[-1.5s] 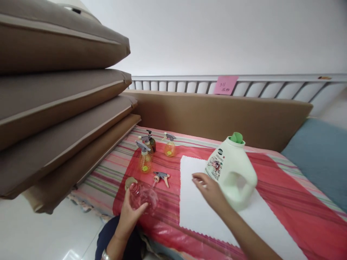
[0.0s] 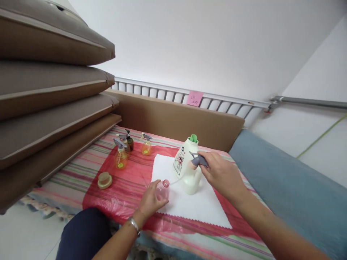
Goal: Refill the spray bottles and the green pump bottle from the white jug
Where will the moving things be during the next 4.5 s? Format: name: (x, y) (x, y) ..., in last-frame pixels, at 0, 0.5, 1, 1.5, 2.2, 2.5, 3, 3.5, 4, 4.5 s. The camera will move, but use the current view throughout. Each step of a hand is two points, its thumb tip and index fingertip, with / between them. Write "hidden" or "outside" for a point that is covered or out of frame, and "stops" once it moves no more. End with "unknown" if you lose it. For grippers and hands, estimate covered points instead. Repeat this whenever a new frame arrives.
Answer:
clear pink spray bottle body: (162, 192) (163, 193) (163, 192) (163, 193) (162, 193) (162, 192) (162, 192) (161, 192) (158, 199) (157, 198)
grey and pink spray head: (198, 160) (188, 157) (165, 177) (167, 178) (168, 179) (168, 178) (166, 179) (166, 179) (165, 180) (162, 180)
left hand: (165, 200)/(161, 181) (166, 201)/(162, 181) (167, 202)/(161, 181) (167, 203)/(161, 181) (166, 203)/(160, 181) (166, 203)/(160, 182) (166, 203)/(160, 181) (168, 197)/(160, 178) (167, 188)/(166, 183) (167, 191)/(167, 183)
right hand: (204, 163)/(198, 154) (197, 160)/(190, 153) (174, 179)/(166, 174) (172, 179)/(166, 174) (170, 180)/(166, 176) (170, 179)/(166, 177) (168, 180)/(165, 177) (168, 181)/(165, 177) (168, 183)/(165, 180) (166, 183)/(163, 180)

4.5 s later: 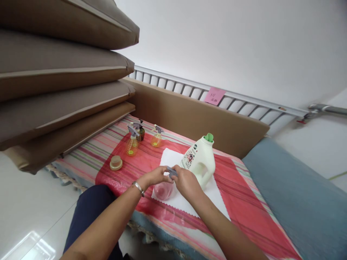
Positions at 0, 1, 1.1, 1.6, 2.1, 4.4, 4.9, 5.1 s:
clear pink spray bottle body: (164, 188) (164, 189) (164, 189) (163, 189) (164, 189) (237, 166) (236, 165) (234, 165)
grey and pink spray head: (171, 173) (171, 172) (172, 172) (172, 173) (173, 172) (247, 156) (246, 158) (242, 156)
right hand: (175, 176)/(173, 173) (175, 176)/(172, 173) (175, 177)/(172, 173) (176, 176)/(173, 172) (176, 176)/(172, 172) (246, 156)/(247, 157) (248, 153)/(248, 158) unknown

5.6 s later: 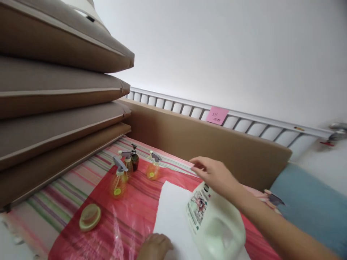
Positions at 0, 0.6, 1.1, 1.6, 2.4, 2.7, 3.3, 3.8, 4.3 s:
clear yellow spray bottle body: (153, 171) (155, 172) (173, 254) (165, 249) outside outside outside outside outside
grey and pale yellow spray head: (155, 157) (156, 157) (176, 240) (169, 236) (155, 226) (149, 235) (128, 247) (65, 214) (150, 245)
left hand: (170, 259)/(170, 250) (159, 238)/(162, 231) outside/(179, 253) outside/(173, 250) (168, 255)/(170, 238) outside/(171, 253) (148, 256)/outside (92, 213)/(97, 223) outside/(174, 252)
right hand: (193, 168)/(189, 164) (154, 161)/(157, 162) (175, 246)/(177, 255) (170, 249)/(177, 248) outside outside outside outside outside

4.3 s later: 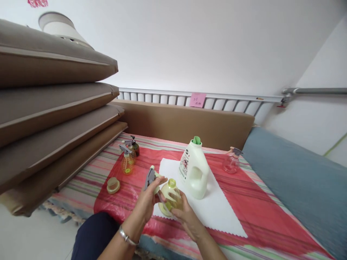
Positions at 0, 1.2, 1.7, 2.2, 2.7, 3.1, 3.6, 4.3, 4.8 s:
white jug with green spout: (194, 168) (194, 168) (197, 170) (228, 219) (226, 215) (230, 213) (233, 210) stops
clear yellow spray bottle body: (170, 197) (168, 194) (167, 195) (167, 196) (165, 199) (166, 202) stops
grey and pale yellow spray head: (152, 178) (158, 178) (157, 180) stops
left hand: (160, 180)/(164, 179) (163, 178)/(167, 179) (164, 180)/(167, 181) (164, 181)/(168, 183) stops
right hand: (173, 208)/(175, 189) (201, 185)/(203, 180) (203, 168)/(203, 172) (229, 208)/(228, 204) (220, 207)/(220, 201) (218, 202)/(218, 194) (217, 199)/(221, 192) (214, 196)/(219, 189) (213, 194)/(219, 189)

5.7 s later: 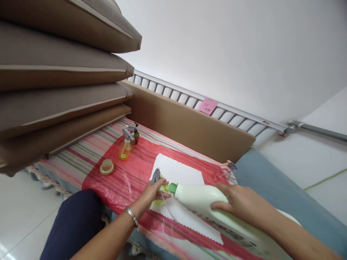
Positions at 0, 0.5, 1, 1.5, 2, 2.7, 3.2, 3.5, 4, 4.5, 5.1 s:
white jug with green spout: (230, 219) (231, 219) (231, 219) (232, 219) (232, 218) (232, 219) (216, 206) (200, 172) (193, 165) stops
grey and pale yellow spray head: (157, 176) (157, 175) (157, 176) (157, 176) (157, 176) (157, 175) (156, 175) (156, 171) (162, 145) (178, 161) (170, 174)
left hand: (165, 179)/(166, 180) (165, 178)/(166, 180) (165, 179)/(167, 180) (165, 179)/(167, 180) (165, 179)/(167, 180) (165, 179)/(167, 180) (163, 177)/(166, 178) (162, 175)/(166, 176) (170, 152)/(171, 150) (186, 167)/(183, 164) (179, 179)/(176, 181)
right hand: (213, 202)/(219, 199) (213, 202)/(220, 199) (213, 202)/(219, 198) (213, 202)/(222, 199) (214, 202)/(223, 200) (214, 201)/(222, 199) (216, 189)/(219, 192) (208, 171)/(211, 178) (195, 173)/(198, 174) (215, 195)/(213, 191) (192, 203)/(189, 198)

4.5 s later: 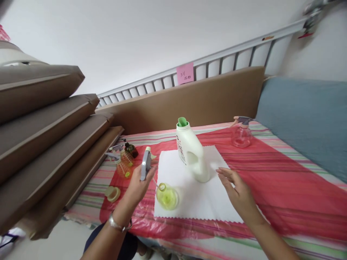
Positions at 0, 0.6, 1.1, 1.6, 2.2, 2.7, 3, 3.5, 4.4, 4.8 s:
clear yellow spray bottle body: (167, 197) (167, 197) (164, 196) (161, 204) (184, 203) (188, 201) (187, 202) (184, 201) (194, 202) (197, 201)
grey and pale yellow spray head: (147, 163) (156, 177) (152, 177) (157, 177) (166, 177) (166, 173) (167, 174) (172, 175) (169, 175) (164, 166)
left hand: (156, 166)/(157, 162) (166, 178)/(168, 180) (162, 179)/(166, 179) unknown
right hand: (220, 175)/(219, 169) (194, 198)/(190, 192) (163, 209)/(167, 181) (162, 219)/(161, 184) (185, 223)/(183, 183) (192, 220)/(187, 182) (190, 221)/(186, 184) (187, 216)/(183, 184) (196, 223)/(195, 181) (223, 213)/(196, 183)

